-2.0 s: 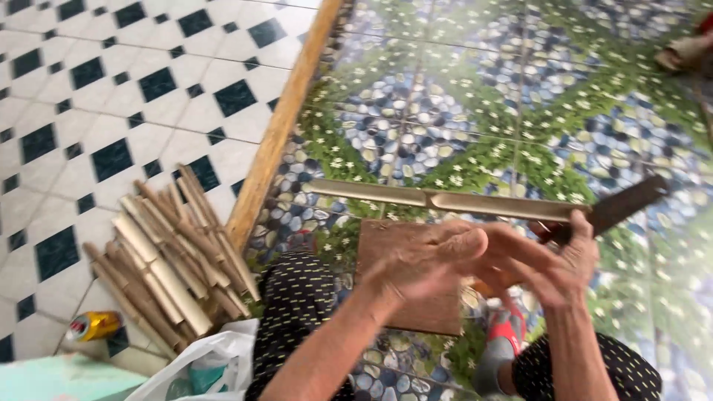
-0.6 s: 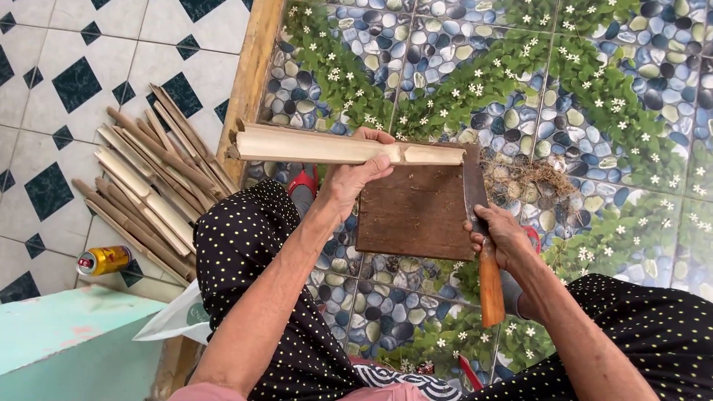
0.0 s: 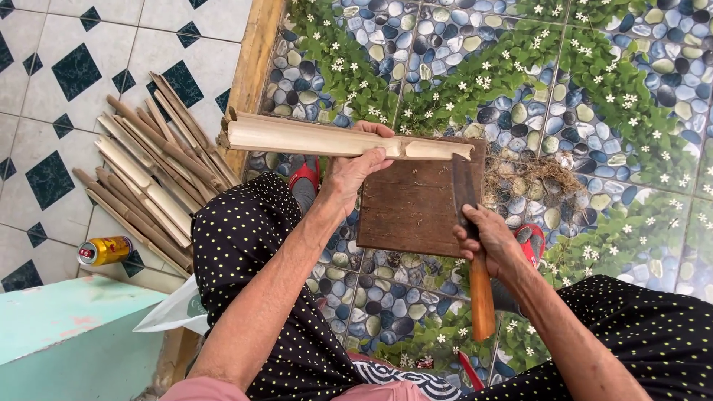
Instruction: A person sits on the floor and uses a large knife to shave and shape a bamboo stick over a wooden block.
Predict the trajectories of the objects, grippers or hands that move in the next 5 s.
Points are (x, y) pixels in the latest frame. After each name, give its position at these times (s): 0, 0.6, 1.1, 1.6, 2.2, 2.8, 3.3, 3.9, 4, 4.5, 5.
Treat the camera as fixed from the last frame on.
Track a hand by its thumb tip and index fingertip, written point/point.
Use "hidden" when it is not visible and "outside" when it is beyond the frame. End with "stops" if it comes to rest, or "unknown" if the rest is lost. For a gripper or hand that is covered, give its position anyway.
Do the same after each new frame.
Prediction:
large knife with wooden handle: (472, 239) (472, 239) (472, 239) (453, 246) (449, 252) (444, 253) (471, 236) (479, 232) (479, 233) (474, 233) (452, 241)
right hand: (466, 206)/(463, 211) (465, 206)/(464, 211) (469, 205)/(466, 207) (443, 210)/(443, 222) (437, 214)/(434, 222) (430, 218)/(426, 231) (464, 204)/(463, 213) (484, 203)/(482, 206) (477, 202)/(475, 204) (471, 202)/(468, 207) (439, 208)/(435, 214)

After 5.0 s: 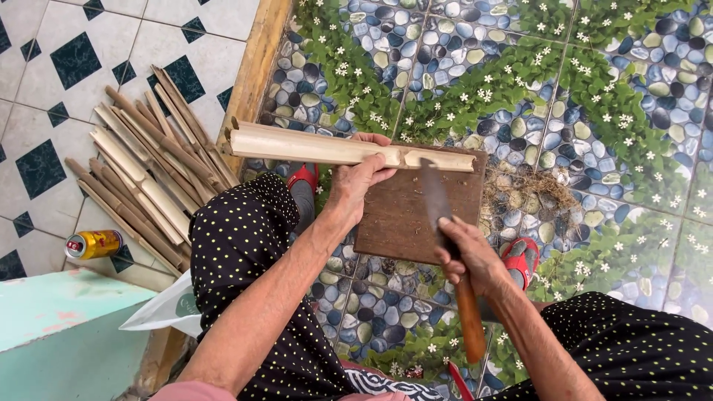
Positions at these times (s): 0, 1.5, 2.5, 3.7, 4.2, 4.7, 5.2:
split bamboo stick: (352, 151) (475, 160) (438, 163) (456, 174) stops
large knife with wooden handle: (453, 254) (502, 199) (475, 248) (481, 256) (467, 265) (477, 256) (466, 260)
left hand: (386, 161)/(386, 144) (425, 207)/(432, 206) (392, 186)/(404, 181) (389, 182)/(397, 176) (392, 177)/(397, 173) stops
right hand: (441, 221)/(437, 226) (504, 163)/(500, 167) (464, 216)/(457, 217) (477, 225)/(471, 224) (461, 232)/(455, 234) (473, 224)/(467, 227) (464, 231)/(458, 234)

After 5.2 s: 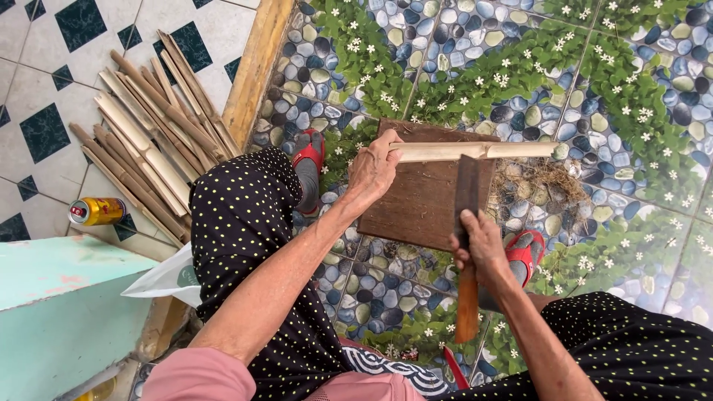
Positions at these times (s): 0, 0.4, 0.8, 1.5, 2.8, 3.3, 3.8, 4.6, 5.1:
split bamboo stick: (466, 151) (463, 151) (464, 152) (463, 151) (465, 149) (436, 166) (521, 188) (465, 126) (408, 87)
large knife with wooden handle: (467, 243) (461, 248) (463, 248) (458, 251) (467, 252) (494, 204) (578, 178) (541, 190) (561, 191)
left hand: (401, 150)/(406, 147) (401, 151)/(405, 148) (401, 151)/(406, 147) (400, 152)/(407, 147) (407, 148)/(412, 147) (413, 130)/(411, 139) (445, 163)/(454, 154) (444, 120)/(468, 108) (372, 67)/(385, 56)
right hand: (467, 213)/(460, 216) (462, 216)/(457, 219) (462, 216)/(455, 218) (454, 217)/(451, 225) (461, 219)/(453, 222) (458, 201)/(470, 184) (545, 157)/(554, 178) (568, 136)/(548, 137) (579, 147)/(569, 153)

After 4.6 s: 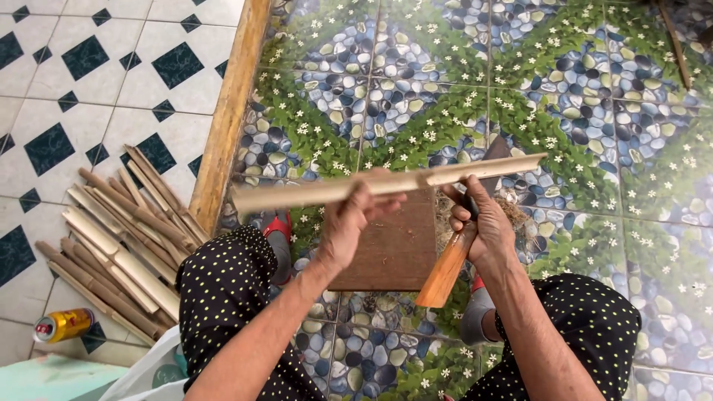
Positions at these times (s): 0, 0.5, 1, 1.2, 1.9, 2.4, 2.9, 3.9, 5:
split bamboo stick: (390, 183) (338, 162) (297, 156) (291, 156) (331, 161) (350, 175) (331, 185) (335, 183) (395, 201)
large knife with wooden handle: (468, 221) (482, 219) (404, 257) (403, 266) (416, 255) (417, 247) (408, 275) (402, 287) (461, 226)
left hand: (364, 184)/(386, 169) (304, 154)/(315, 143) (304, 150)/(291, 128) (297, 147)/(290, 127) (330, 150)/(340, 136) (349, 159)/(362, 148) (320, 155)/(331, 137) (326, 156)/(341, 141) (396, 207)/(405, 192)
right hand: (472, 175)/(461, 178) (482, 181)/(478, 187) (383, 250)/(385, 260) (393, 245)/(380, 245) (400, 249)/(401, 255) (398, 241)/(414, 259) (395, 276)/(401, 276) (389, 291)/(398, 296) (454, 189)/(445, 184)

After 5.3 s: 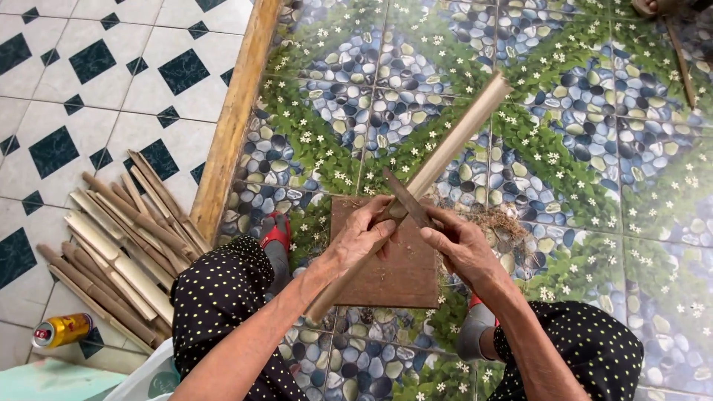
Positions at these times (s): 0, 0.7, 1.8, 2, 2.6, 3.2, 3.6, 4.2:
split bamboo stick: (410, 197) (408, 199) (397, 213) (395, 212) (402, 203) (409, 205) (381, 180) (377, 194)
large knife with wooden handle: (439, 237) (430, 263) (458, 225) (498, 217) (433, 246) (561, 203) (489, 222) (471, 233)
left hand: (396, 222)/(402, 207) (392, 221)/(393, 223) (384, 221)/(388, 225) (378, 225)/(381, 229) (382, 215)/(386, 213) (387, 243)/(389, 209) (368, 201)/(375, 179) (366, 207)/(379, 183)
right hand: (418, 229)/(423, 210) (413, 242)/(407, 228) (452, 214)/(457, 181) (499, 199)/(503, 171) (429, 234)/(431, 200) (570, 184)/(578, 164) (493, 219)/(494, 202) (469, 208)/(470, 179)

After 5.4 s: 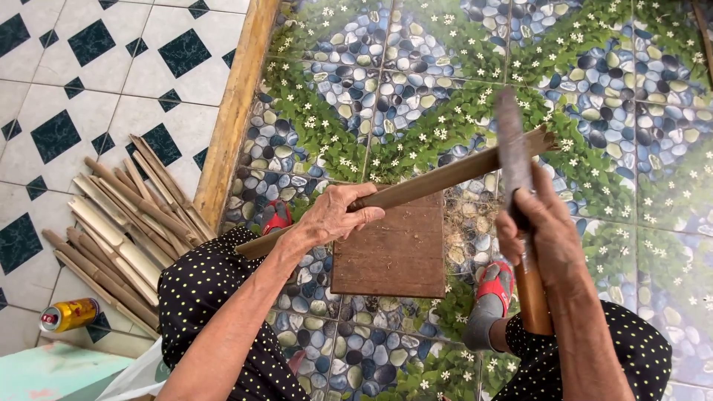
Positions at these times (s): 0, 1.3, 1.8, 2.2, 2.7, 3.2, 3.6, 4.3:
split bamboo stick: (396, 194) (390, 194) (411, 190) (477, 175) (462, 169) (485, 160) (470, 160) (482, 164)
large knife with wooden handle: (521, 212) (478, 230) (472, 225) (534, 203) (489, 221) (491, 214) (439, 243) (469, 223)
left hand: (383, 210)/(378, 208) (374, 216)/(388, 183) (388, 215)/(402, 182) (371, 216)/(385, 185) (364, 204)/(377, 180) (384, 223)/(382, 203) (381, 215)/(376, 204) (378, 209)/(374, 200)
right hand: (526, 192)/(526, 157) (478, 206)/(479, 175) (467, 210)/(470, 174) (539, 180)/(540, 156) (490, 196)/(486, 173) (490, 195)/(490, 168) (434, 221)/(435, 196) (460, 198)/(460, 168)

